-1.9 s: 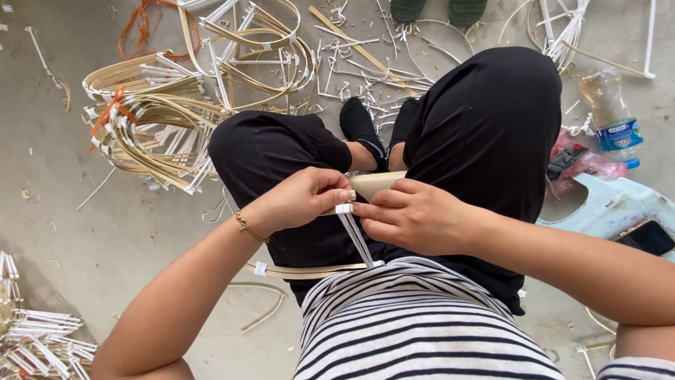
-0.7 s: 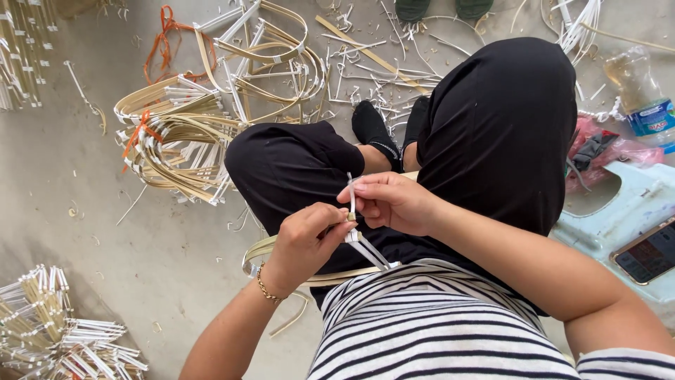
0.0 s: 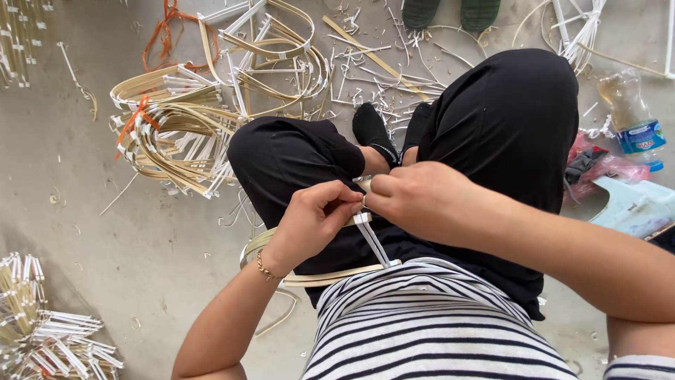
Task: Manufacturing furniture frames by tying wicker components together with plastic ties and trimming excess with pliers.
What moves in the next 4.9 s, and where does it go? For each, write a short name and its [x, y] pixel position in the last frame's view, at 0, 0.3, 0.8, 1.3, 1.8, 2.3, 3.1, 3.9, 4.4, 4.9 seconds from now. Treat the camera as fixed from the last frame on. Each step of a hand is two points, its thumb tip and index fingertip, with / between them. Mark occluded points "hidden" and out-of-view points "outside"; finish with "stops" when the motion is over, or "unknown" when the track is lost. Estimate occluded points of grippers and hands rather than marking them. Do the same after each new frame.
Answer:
double wicker arch frame with white ties: [322, 266] [321, 267] [321, 267] [327, 268] [324, 269] [327, 270] [328, 208] [317, 163] [305, 217] [280, 260]
green-handled scissors: hidden hidden hidden hidden hidden hidden hidden [507, 208] [534, 185] [474, 196]
left hand: [358, 207]/[355, 202] [360, 209]/[356, 208] [360, 207]/[354, 204] [353, 208]/[358, 189] [350, 206]/[360, 193] [352, 215]/[363, 204] [256, 112]/[268, 111] [343, 133]/[356, 131] [420, 164]/[441, 145] [389, 199]/[428, 176]
right hand: [391, 214]/[386, 206] [385, 212]/[379, 201] [373, 202]/[361, 192] [376, 206]/[359, 195] [365, 208]/[354, 201] [369, 212]/[377, 215] [387, 258]/[360, 215] [517, 208]/[554, 188] [520, 191]/[546, 162] [455, 202]/[462, 174]

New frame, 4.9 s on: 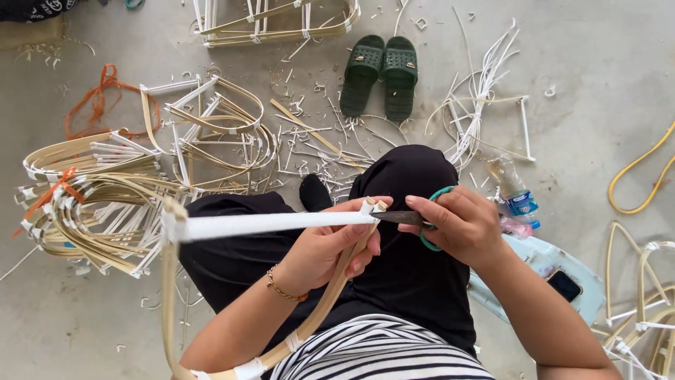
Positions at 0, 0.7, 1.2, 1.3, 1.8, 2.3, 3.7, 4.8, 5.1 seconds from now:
double wicker arch frame with white ties: [258, 280] [327, 246] [296, 253] [291, 255] [350, 253] [250, 185] [304, 329] stops
green-handled scissors: [422, 218] hidden hidden hidden hidden [431, 248] hidden hidden hidden
red-handled pruning pliers: [467, 222] [467, 222] [467, 222] [467, 222] [467, 222] [451, 240] [485, 240] [407, 269] [411, 260]
left hand: [360, 216]/[387, 199] [357, 270]/[368, 253] [350, 274]/[345, 267] [350, 273]/[343, 266] [330, 281]/[329, 238] [276, 188]/[290, 170] [355, 259]/[367, 221] [356, 262]/[367, 247] [359, 253]/[369, 242]
right hand: [407, 226]/[413, 198] [446, 210]/[439, 212] [372, 268]/[381, 271] [366, 267]/[375, 268] [407, 219]/[395, 222] [466, 245]/[470, 241] [471, 301]/[460, 262] [422, 305]/[409, 259] [425, 291]/[413, 251]

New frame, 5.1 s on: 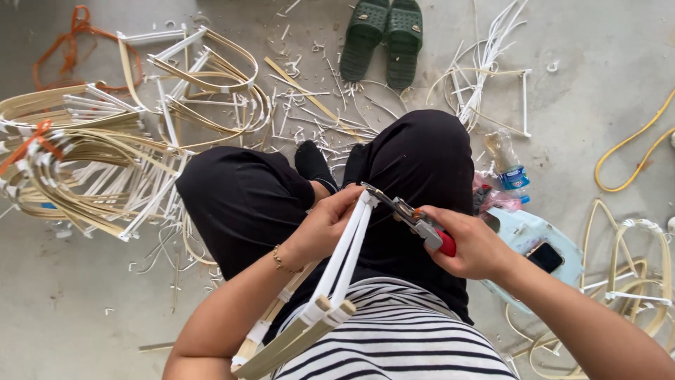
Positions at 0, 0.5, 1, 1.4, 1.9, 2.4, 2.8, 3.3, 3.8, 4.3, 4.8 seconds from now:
double wicker arch frame with white ties: [311, 290] [308, 269] [320, 220] [276, 252] [314, 291] [331, 299] [341, 297] [349, 296] [339, 286] [308, 181] [338, 138]
red-handled pruning pliers: [413, 220] [422, 221] [427, 186] [367, 151] [406, 206] [400, 210] [404, 230] [413, 217] [414, 206] [499, 144] hidden
left hand: [366, 210]/[376, 199] [377, 204]/[389, 196] [302, 144]/[309, 119] [265, 213]/[291, 187] [329, 191]/[337, 189] [341, 197]/[354, 182] [345, 200]/[359, 186] [358, 199]/[369, 186] [364, 192]/[376, 181] [300, 119]/[307, 108] [242, 91]/[237, 57]
right hand: [429, 247]/[418, 209] [429, 258]/[424, 214] [411, 244]/[405, 213] [348, 211]/[345, 181] [409, 249]/[399, 217] [410, 252]/[406, 228] [411, 265]/[397, 234] [431, 263]/[415, 193] [427, 237]/[419, 200] [465, 182]/[469, 164] [482, 155]/[475, 132]

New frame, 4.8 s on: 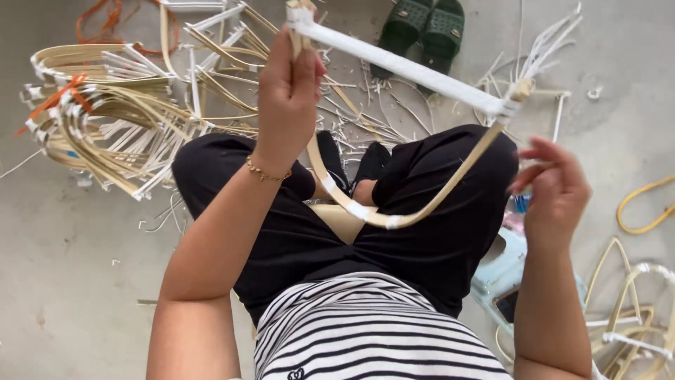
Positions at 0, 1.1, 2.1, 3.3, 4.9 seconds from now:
double wicker arch frame with white ties: [395, 121] [406, 101] [353, 175] [298, 94] hidden
left hand: [314, 55]/[317, 21] [378, 195]/[374, 172] [331, 122]/[329, 120] [266, 103]/[269, 110] unknown
right hand: [530, 169]/[527, 146] [437, 159]/[421, 165] [363, 133]/[367, 130] [414, 148]/[415, 119] [488, 338]/[509, 337]

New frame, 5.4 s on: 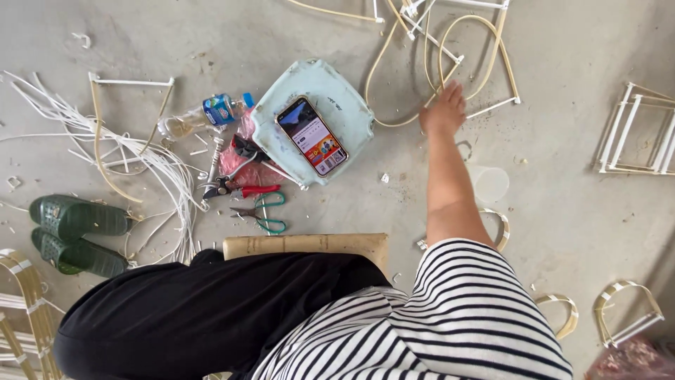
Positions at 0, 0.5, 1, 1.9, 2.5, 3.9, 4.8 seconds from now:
wicker arch with white crossbar: [477, 63] outside [120, 342] outside outside outside outside
wicker arch with white crossbar: [411, 69] [434, 63] [66, 343] outside outside outside outside
right hand: [424, 109]/[456, 79] [477, 63]/[484, 62] [249, 369]/[247, 372] outside outside [172, 365]/[141, 349] [175, 365]/[128, 358]

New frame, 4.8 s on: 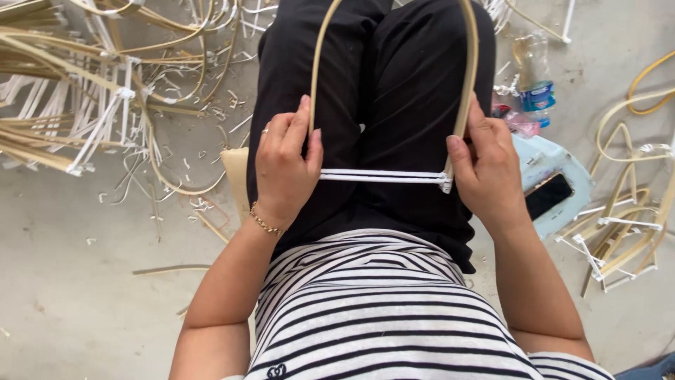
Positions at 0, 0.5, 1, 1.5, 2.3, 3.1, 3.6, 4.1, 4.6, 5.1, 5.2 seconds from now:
green-handled scissors: [449, 146] [449, 146] [449, 146] [449, 146] [449, 146] [449, 146] [449, 146] [449, 146] [464, 143] [479, 140] [483, 140]
wicker arch with white crossbar: [390, 95] [390, 95] [376, 79] [340, 110] [410, 99] [483, 119] stops
wicker arch with white crossbar: [388, 90] [388, 89] [373, 72] [340, 104] [409, 93] [478, 111] stops
long white plastic tie strip: hidden hidden hidden hidden hidden [471, 81] outside outside outside outside outside
left hand: [314, 132]/[306, 97] [306, 126]/[299, 95] [278, 139]/[279, 123] [267, 112]/[267, 98] [321, 137]/[323, 96] [296, 138]/[320, 94] [636, 44]/[606, 64] outside outside outside outside
right hand: [451, 143]/[466, 95] [448, 152]/[456, 116] [443, 156]/[454, 122] [397, 113]/[399, 97] [578, 36]/[603, 12] [496, 76]/[495, 82] outside [429, 159]/[436, 152] [425, 143]/[432, 143] [426, 143]/[426, 135] [460, 140]/[471, 136]

